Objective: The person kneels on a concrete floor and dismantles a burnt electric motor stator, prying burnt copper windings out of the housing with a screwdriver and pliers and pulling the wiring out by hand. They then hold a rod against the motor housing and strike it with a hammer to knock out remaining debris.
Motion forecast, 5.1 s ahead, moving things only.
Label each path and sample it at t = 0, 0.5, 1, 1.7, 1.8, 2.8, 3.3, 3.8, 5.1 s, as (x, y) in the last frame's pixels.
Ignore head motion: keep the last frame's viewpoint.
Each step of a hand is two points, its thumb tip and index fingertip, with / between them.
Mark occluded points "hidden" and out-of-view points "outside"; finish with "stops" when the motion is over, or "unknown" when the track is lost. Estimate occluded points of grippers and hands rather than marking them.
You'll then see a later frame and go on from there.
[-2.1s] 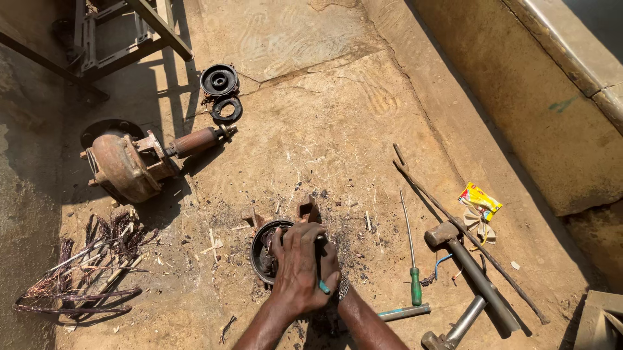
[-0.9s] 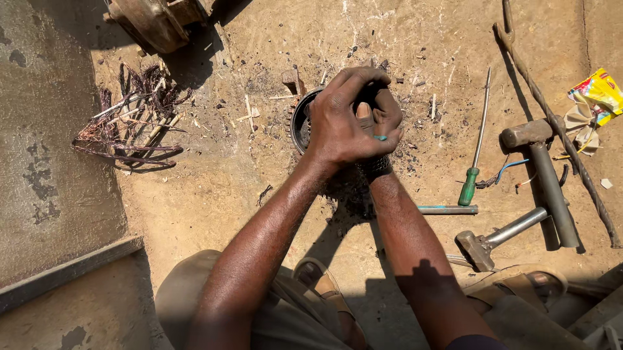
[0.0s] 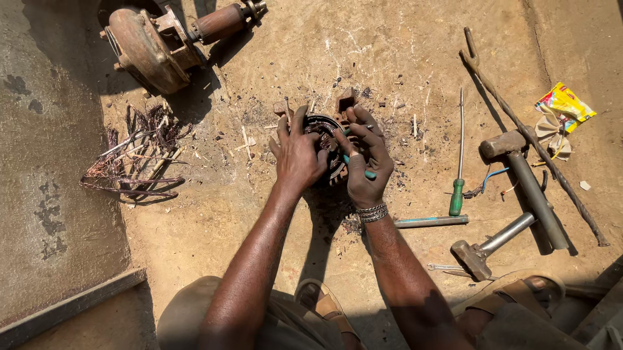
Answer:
green-handled cutting pliers: (350, 156) (366, 149) (351, 153) (349, 153) (347, 150) (384, 157) (382, 147) (353, 150) (427, 150)
left hand: (321, 156)/(317, 144) (326, 147)/(319, 146) (322, 147)/(318, 144) (326, 146)/(321, 149) (328, 145)/(323, 151) (335, 143)/(322, 150) (321, 139)/(313, 149) (324, 137)/(314, 152) (339, 156)/(323, 155)
right hand: (356, 146)/(354, 126) (374, 150)/(383, 119) (348, 160)/(346, 145) (344, 155)/(377, 120) (341, 160)/(369, 112) (413, 135)/(420, 138) (384, 144)/(399, 116) (351, 160)/(354, 151) (459, 128)/(442, 140)

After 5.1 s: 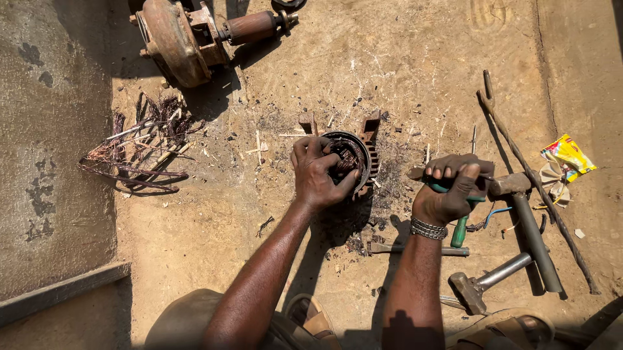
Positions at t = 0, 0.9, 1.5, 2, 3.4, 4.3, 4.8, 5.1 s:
finned motor stator housing: (345, 163) (359, 153) (349, 165) (350, 159) (371, 171) (362, 159) (359, 157) (362, 161)
green-handled cutting pliers: (444, 182) (453, 205) (401, 165) (393, 159) (446, 178) (462, 144) (406, 132) (409, 139)
left hand: (352, 175)/(337, 171) (361, 117)/(348, 87) (335, 180)/(312, 151) (363, 189)/(324, 181) (420, 161)/(407, 132) (374, 169)/(371, 161) (377, 171)/(369, 164) (376, 185)/(371, 170)
right hand: (479, 166)/(459, 174) (426, 203)/(437, 195) (379, 174)/(400, 154) (377, 140)/(388, 120) (434, 213)/(450, 202) (455, 194)/(439, 153) (393, 136)/(396, 118) (401, 141)/(401, 135)

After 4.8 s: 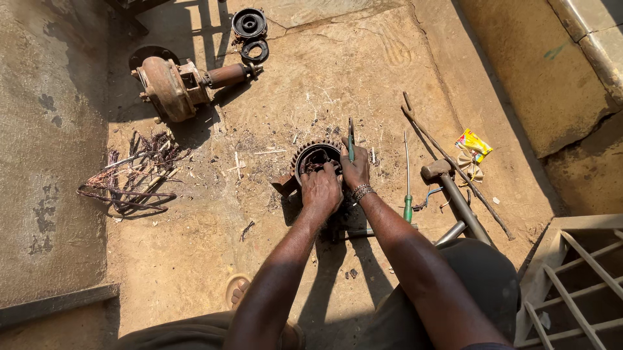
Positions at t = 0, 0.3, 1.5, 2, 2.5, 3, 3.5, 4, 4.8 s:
finned motor stator housing: (318, 167) (321, 170) (325, 177) (325, 177) (335, 175) (341, 175) (341, 176) (340, 177) (336, 177)
green-handled cutting pliers: (350, 142) (354, 148) (361, 146) (360, 146) (376, 151) (370, 149) (371, 153) (373, 154) (360, 159)
left hand: (335, 179)/(329, 174) (336, 191)/(331, 179) (341, 170)/(322, 167) (334, 168)/(318, 164) (344, 159)/(326, 146) (351, 162)/(338, 158) (347, 159)/(335, 155) (349, 163)/(337, 162) (341, 161)/(330, 160)
right hand: (340, 146)/(342, 133) (348, 150)/(348, 146) (354, 150)/(354, 148) (353, 150)/(352, 146) (390, 163)/(377, 143) (373, 162)/(363, 156) (381, 160)/(373, 158) (386, 165)/(373, 161) (376, 156)/(360, 129)

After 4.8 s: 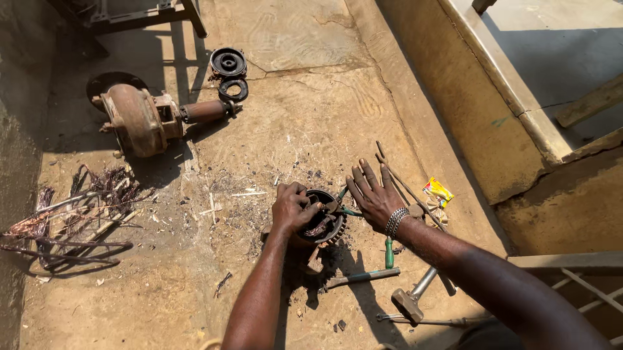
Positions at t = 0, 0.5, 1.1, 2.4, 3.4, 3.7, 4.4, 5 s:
finned motor stator housing: (318, 221) (317, 219) (320, 220) (302, 219) (313, 218) (318, 218) (325, 217) (325, 217)
green-handled cutting pliers: (344, 204) (347, 203) (343, 195) (350, 185) (338, 202) (346, 200) (346, 197) (353, 201)
left hand: (322, 205)/(308, 203) (322, 199)/(308, 199) (320, 202)/(308, 200) (366, 203)/(338, 161) (316, 208)/(307, 205) (321, 204)/(313, 205) (330, 202)/(320, 206) (324, 195)/(319, 200)
right hand: (359, 201)/(344, 176) (357, 195)/(353, 179) (351, 184)/(346, 169) (353, 166)/(353, 159) (358, 198)/(352, 196) (361, 202)/(357, 191) (349, 194)/(335, 178) (363, 192)/(361, 185)

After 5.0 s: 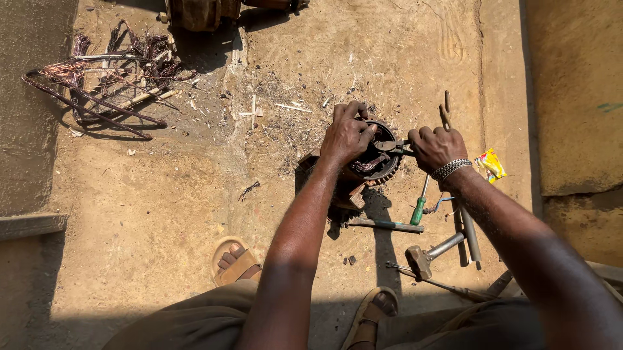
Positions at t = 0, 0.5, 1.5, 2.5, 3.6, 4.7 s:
finned motor stator housing: (370, 156) (368, 155) (368, 151) (354, 148) (352, 151) (364, 155)
green-handled cutting pliers: (401, 148) (400, 153) (432, 158) (453, 147) (399, 150) (403, 149)
left hand: (375, 132)/(366, 136) (373, 134)/(364, 135) (343, 94)/(349, 106) (368, 157)/(351, 153) (363, 140)/(345, 127) (377, 144)/(362, 138)
right hand: (417, 142)/(417, 134) (416, 161)/(418, 159) (416, 167)/(435, 172) (445, 157)/(431, 166) (400, 162)/(404, 144) (399, 156)/(400, 162)

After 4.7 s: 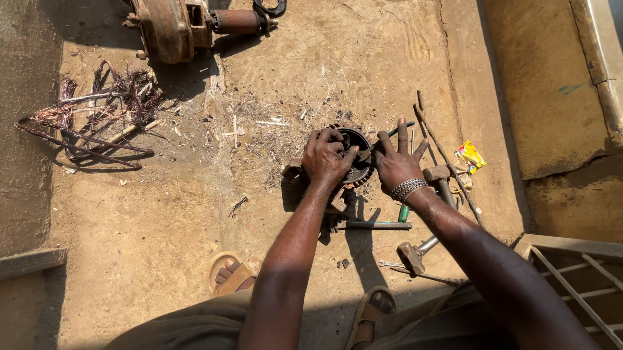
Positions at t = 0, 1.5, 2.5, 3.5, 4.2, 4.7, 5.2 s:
right hand: (379, 158)/(381, 164) (375, 169)/(381, 165) (407, 153)/(403, 138) (398, 145)/(404, 140) (389, 162)/(398, 158) (387, 163)/(377, 155) (368, 177)/(380, 171)

